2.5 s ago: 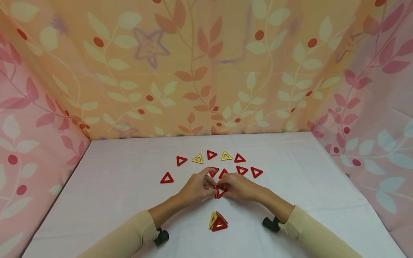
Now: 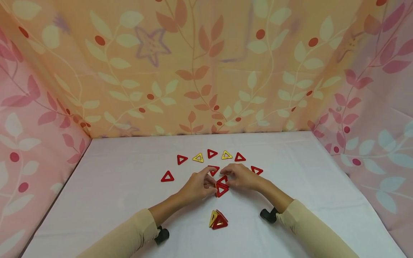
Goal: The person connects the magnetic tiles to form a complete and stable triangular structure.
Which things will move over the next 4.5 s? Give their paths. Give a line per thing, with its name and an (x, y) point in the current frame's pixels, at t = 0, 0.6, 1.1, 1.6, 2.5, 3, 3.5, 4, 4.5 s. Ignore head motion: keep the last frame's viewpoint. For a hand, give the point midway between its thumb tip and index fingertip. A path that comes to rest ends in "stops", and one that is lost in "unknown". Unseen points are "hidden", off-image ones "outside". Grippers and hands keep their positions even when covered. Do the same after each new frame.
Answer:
right hand: (222, 180) (221, 182) (220, 183) (220, 181) (221, 189) (221, 189) (221, 187) (231, 176) (243, 168)

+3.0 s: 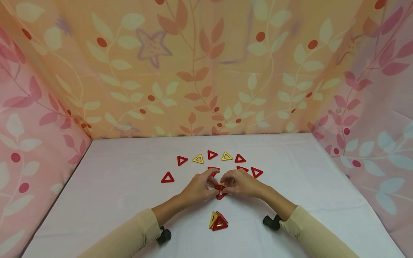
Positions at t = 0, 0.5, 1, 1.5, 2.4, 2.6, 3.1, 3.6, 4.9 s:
red triangular magnetic tile: (243, 169) (243, 169) (243, 169) (242, 171) (237, 176) (236, 178) (231, 184) (229, 187) (226, 188)
right hand: (221, 190) (221, 188) (231, 177) (243, 169) (235, 177) (234, 178) (229, 185) (227, 187) (225, 189)

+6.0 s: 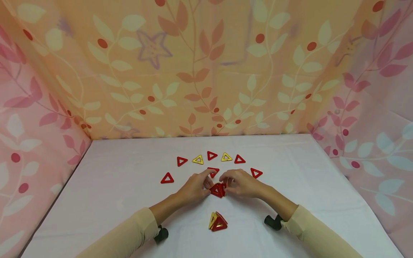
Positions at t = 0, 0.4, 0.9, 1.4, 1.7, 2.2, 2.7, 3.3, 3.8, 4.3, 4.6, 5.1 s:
yellow and red triangular magnetic tile: (216, 190) (216, 190) (216, 190) (216, 190) (216, 191) (216, 193) (216, 199) (215, 203) stops
red triangular magnetic tile: (219, 192) (219, 192) (218, 193) (218, 193) (218, 193) (218, 195) (217, 200) (216, 204) stops
red triangular magnetic tile: (225, 188) (224, 188) (221, 188) (221, 188) (221, 188) (220, 190) (219, 196) stops
left hand: (214, 184) (214, 184) (213, 184) (214, 185) (214, 185) (213, 188) (213, 193) (212, 197) (212, 197) (206, 189) (203, 179) (207, 169)
right hand: (221, 187) (220, 187) (219, 189) (219, 189) (219, 189) (219, 191) (217, 196) (217, 200) (217, 200) (228, 191) (239, 180) (258, 172)

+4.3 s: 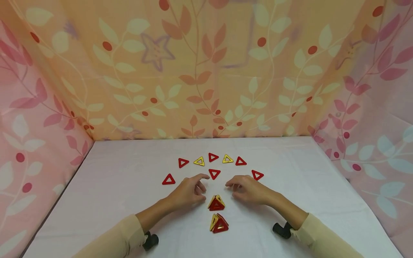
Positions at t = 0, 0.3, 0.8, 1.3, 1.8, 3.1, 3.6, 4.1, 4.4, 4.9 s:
red triangular magnetic tile: (257, 175) (257, 175) (257, 175) (256, 175) (248, 176) (228, 177) (223, 179) stops
left hand: (207, 190) (204, 180) (209, 170) (213, 170) (213, 170) (213, 173) stops
right hand: (229, 192) (240, 182) (259, 173) (258, 175) (248, 177) (226, 179) (222, 179) stops

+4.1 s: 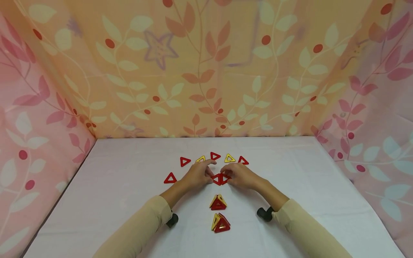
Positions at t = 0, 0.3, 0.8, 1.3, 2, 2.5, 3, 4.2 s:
red triangular magnetic tile: (170, 178) (170, 178) (170, 178) (170, 178) (170, 178) (171, 178) (171, 178) (186, 175)
left hand: (215, 173) (215, 173) (214, 173) (215, 173) (215, 173) (197, 165) (171, 174) (187, 172)

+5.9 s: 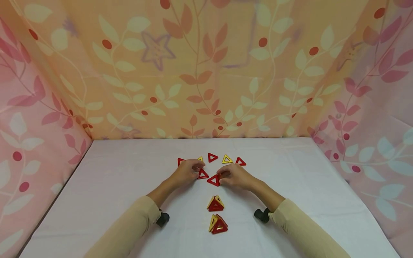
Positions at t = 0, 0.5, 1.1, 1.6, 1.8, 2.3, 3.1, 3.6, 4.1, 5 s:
red triangular magnetic tile: (203, 174) (207, 173) (210, 175) (210, 175) (211, 175) (215, 176) (213, 178) (213, 179) (216, 180) (217, 180)
left hand: (201, 171) (205, 170) (207, 170) (207, 169) (208, 169) (212, 174) (212, 175) (209, 176) (214, 176) (182, 156)

